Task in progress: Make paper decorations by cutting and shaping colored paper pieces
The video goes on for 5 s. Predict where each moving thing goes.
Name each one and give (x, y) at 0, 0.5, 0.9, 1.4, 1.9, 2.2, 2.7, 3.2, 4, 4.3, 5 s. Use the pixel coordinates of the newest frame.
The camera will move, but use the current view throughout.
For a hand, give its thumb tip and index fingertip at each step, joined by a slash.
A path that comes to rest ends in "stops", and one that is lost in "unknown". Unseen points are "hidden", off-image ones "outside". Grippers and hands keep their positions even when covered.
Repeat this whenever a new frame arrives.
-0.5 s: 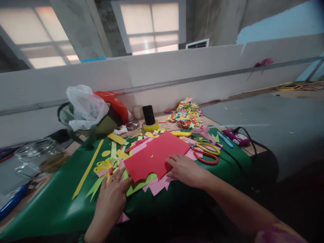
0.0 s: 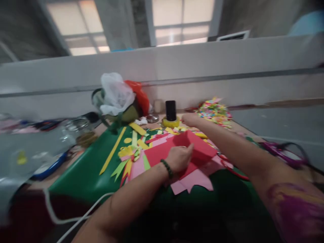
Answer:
red paper sheet: (178, 154) (178, 154) (178, 154) (178, 154) (178, 154) (178, 154) (178, 154) (181, 158) (186, 154) (184, 153) (178, 160)
light green paper sheet: (147, 163) (147, 163) (147, 163) (147, 163) (147, 163) (147, 163) (147, 163) (147, 163) (162, 176) (162, 175) (156, 187)
left hand: (190, 154)/(194, 148) (187, 151)/(191, 151) (187, 152)/(191, 153) (187, 154)/(191, 155) (189, 156)/(192, 157) (190, 149)/(189, 156) (157, 123)/(165, 128) (164, 196)/(162, 180) (161, 190)/(166, 190) (162, 190)/(167, 190) (151, 186)/(162, 175)

